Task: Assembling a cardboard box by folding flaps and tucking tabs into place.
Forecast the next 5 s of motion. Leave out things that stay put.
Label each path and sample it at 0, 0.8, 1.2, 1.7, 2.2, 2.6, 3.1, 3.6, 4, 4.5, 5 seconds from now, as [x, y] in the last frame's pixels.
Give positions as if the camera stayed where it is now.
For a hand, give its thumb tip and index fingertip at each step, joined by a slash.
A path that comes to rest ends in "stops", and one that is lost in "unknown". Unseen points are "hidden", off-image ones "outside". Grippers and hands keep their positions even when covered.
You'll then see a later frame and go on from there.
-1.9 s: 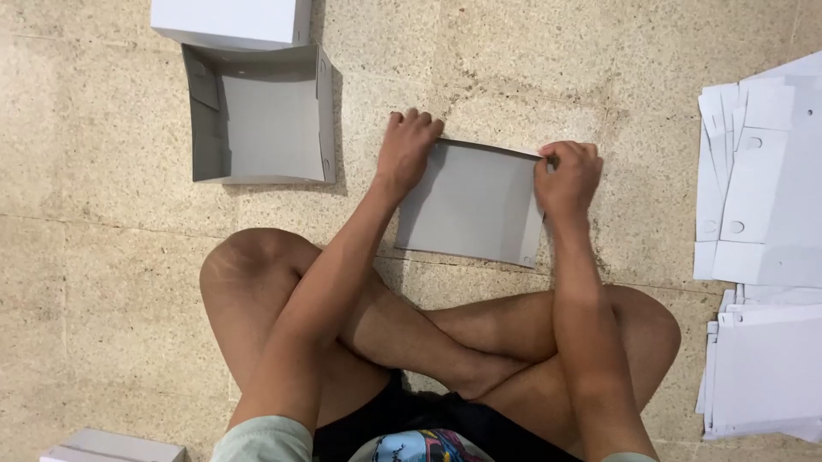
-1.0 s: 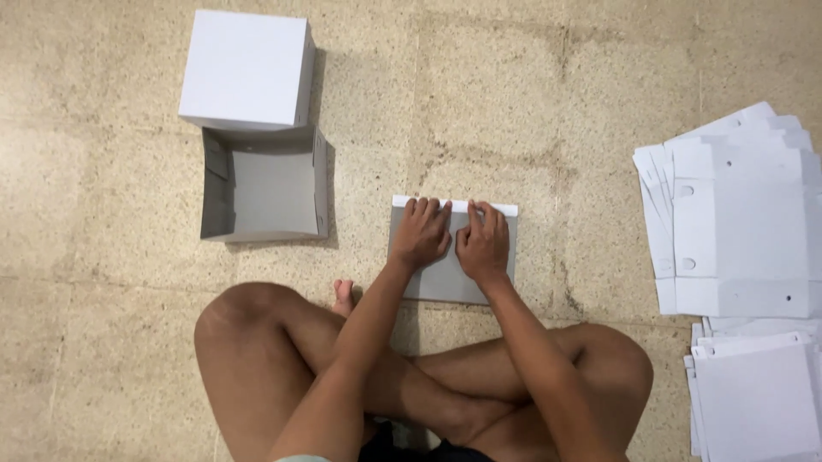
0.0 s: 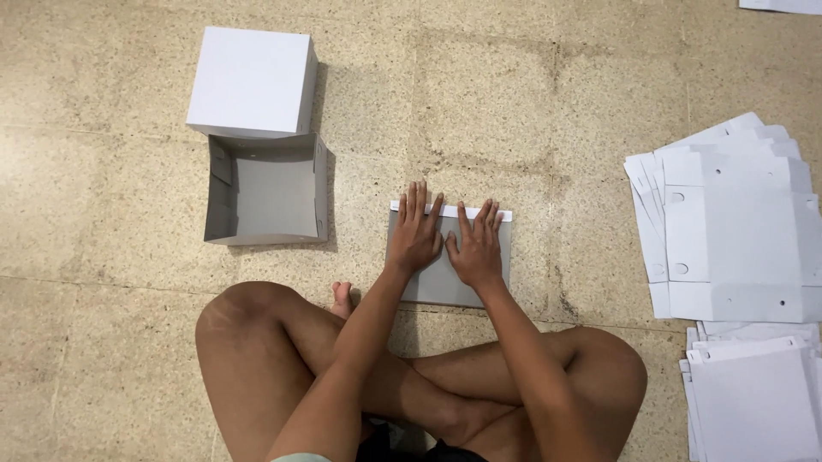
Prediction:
shallow grey and white cardboard lid: [448, 254] [453, 254] [452, 253] [452, 252] [464, 257] [453, 246] [450, 244] [451, 238] [442, 231] [441, 230] [445, 223]
left hand: [437, 230]/[443, 194] [444, 228]/[453, 191] [442, 226]/[442, 191] [440, 226]/[450, 202] [447, 314]/[449, 304] [405, 294]/[409, 287] [389, 283]/[395, 277] [384, 260]/[386, 261] [369, 242]/[376, 248] [382, 243]/[379, 246] [396, 251]/[384, 232]
right hand: [450, 234]/[461, 204] [452, 231]/[453, 200] [455, 230]/[470, 199] [455, 232]/[457, 203] [535, 270]/[533, 262] [502, 300]/[520, 268] [489, 314]/[490, 288] [492, 313]/[487, 292] [493, 291]/[499, 284] [501, 284]/[501, 279] [497, 280]/[517, 256]

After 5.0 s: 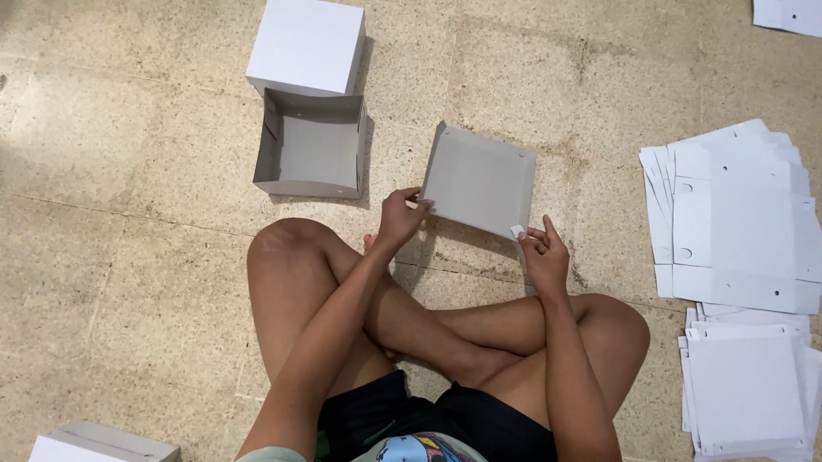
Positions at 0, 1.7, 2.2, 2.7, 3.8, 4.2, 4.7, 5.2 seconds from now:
shallow grey and white cardboard lid: [478, 181] [474, 186] [476, 184] [475, 185] [471, 208] [471, 209] [463, 202] [457, 186]
left hand: [432, 202]/[420, 188] [608, 371]/[579, 331] unknown
right hand: [522, 236]/[540, 218] [498, 252]/[516, 234] [497, 252]/[513, 236] [498, 251]/[511, 233] [531, 242]/[533, 241] [526, 245]/[529, 249] [518, 241]/[524, 242] [483, 244]/[485, 234]

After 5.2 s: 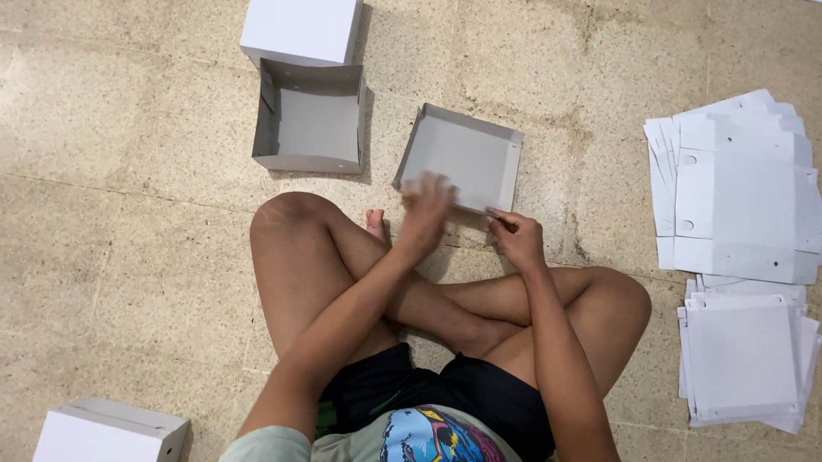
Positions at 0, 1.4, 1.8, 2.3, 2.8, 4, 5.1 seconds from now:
shallow grey and white cardboard lid: [460, 160] [479, 169] [480, 169] [482, 165] [474, 160] [475, 165] [484, 157]
left hand: [445, 212]/[455, 192] [454, 212]/[458, 181] [468, 219]/[443, 161] [445, 202]/[413, 180] [435, 193]/[426, 188] [426, 193]/[420, 190] [443, 191]/[438, 177]
right hand: [487, 219]/[489, 209] [531, 207]/[536, 200] [537, 199]/[542, 203] [530, 200]/[541, 196] [530, 200]/[530, 193] [526, 207]/[529, 201] [533, 196]/[540, 187]

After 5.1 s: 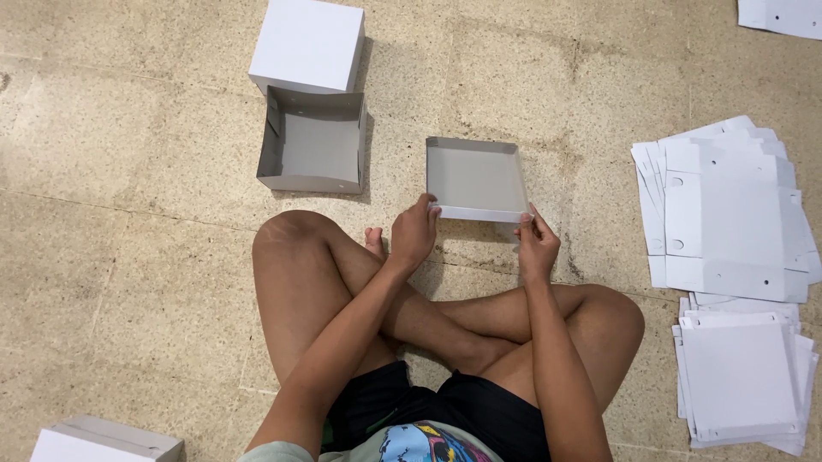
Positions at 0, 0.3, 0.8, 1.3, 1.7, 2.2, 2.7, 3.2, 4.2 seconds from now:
shallow grey and white cardboard lid: [477, 178] [478, 180] [461, 189] [463, 187] [484, 197] [465, 185] stops
left hand: [437, 211]/[432, 198] [441, 220]/[438, 220] [422, 231]/[423, 234] [424, 233]/[432, 232] [473, 252]/[484, 230] [475, 253]/[488, 230] [474, 246]/[481, 232] stops
right hand: [524, 216]/[531, 207] [527, 214]/[535, 206] [500, 240]/[501, 234] [505, 231]/[509, 225] [492, 261]/[509, 250] [482, 242]/[487, 232] [484, 242]/[490, 235] [483, 245]/[489, 240] [480, 245]/[475, 247]

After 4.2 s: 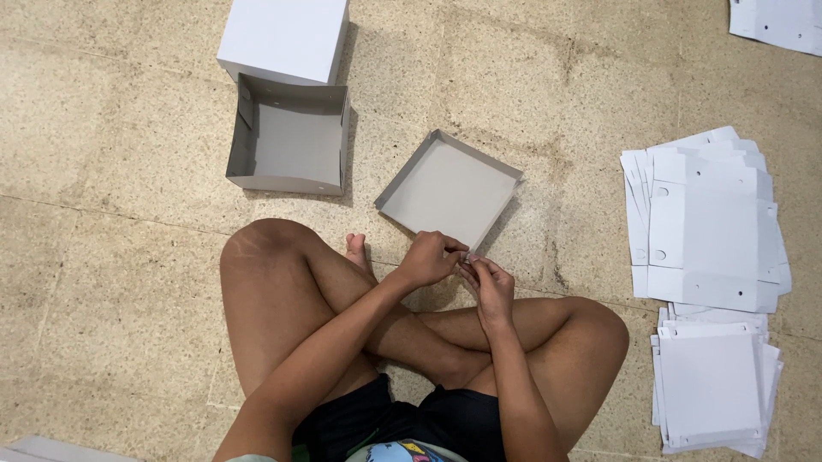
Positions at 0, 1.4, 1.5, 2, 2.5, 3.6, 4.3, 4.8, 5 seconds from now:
shallow grey and white cardboard lid: [450, 191] [442, 192] [440, 191] [437, 191] [436, 189] [443, 194] [471, 212] [486, 208] [483, 208]
left hand: [461, 252]/[467, 248] [458, 254]/[461, 258] [456, 251]/[458, 256] [455, 249]/[459, 250] [453, 247]/[459, 246] [463, 247]/[460, 257] [452, 256]/[454, 256] [430, 226]/[439, 229] [427, 225]/[425, 205]
right hand: [470, 258]/[465, 260] [467, 261]/[465, 260] [465, 260]/[464, 258] [463, 261]/[465, 256] [459, 263]/[463, 253] [463, 263]/[474, 246] [542, 257]/[539, 245] [540, 246]/[546, 232] [536, 247]/[545, 233]

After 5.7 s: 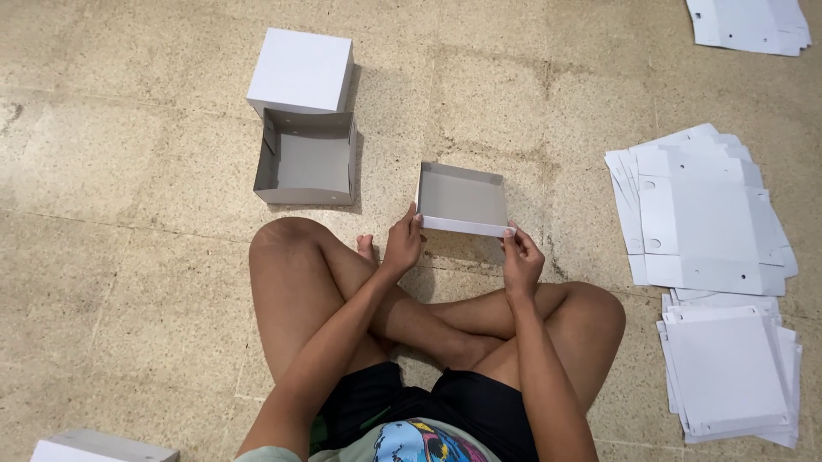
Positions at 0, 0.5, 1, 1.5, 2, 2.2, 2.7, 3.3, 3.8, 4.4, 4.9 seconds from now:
shallow grey and white cardboard lid: [462, 199] [461, 198] [437, 193] [437, 195] [430, 187] [427, 199] stops
left hand: [416, 214]/[413, 204] [419, 217]/[415, 207] [466, 240]/[469, 233] stops
right hand: [507, 231]/[512, 222] [506, 231]/[506, 224] [468, 243]/[469, 231] [467, 260]/[488, 238] [469, 247]/[487, 228] [476, 247]/[485, 238] [476, 245]/[478, 242] [476, 247]/[478, 245] [480, 246]/[481, 245] [477, 245]/[479, 245] [474, 241]/[476, 240]

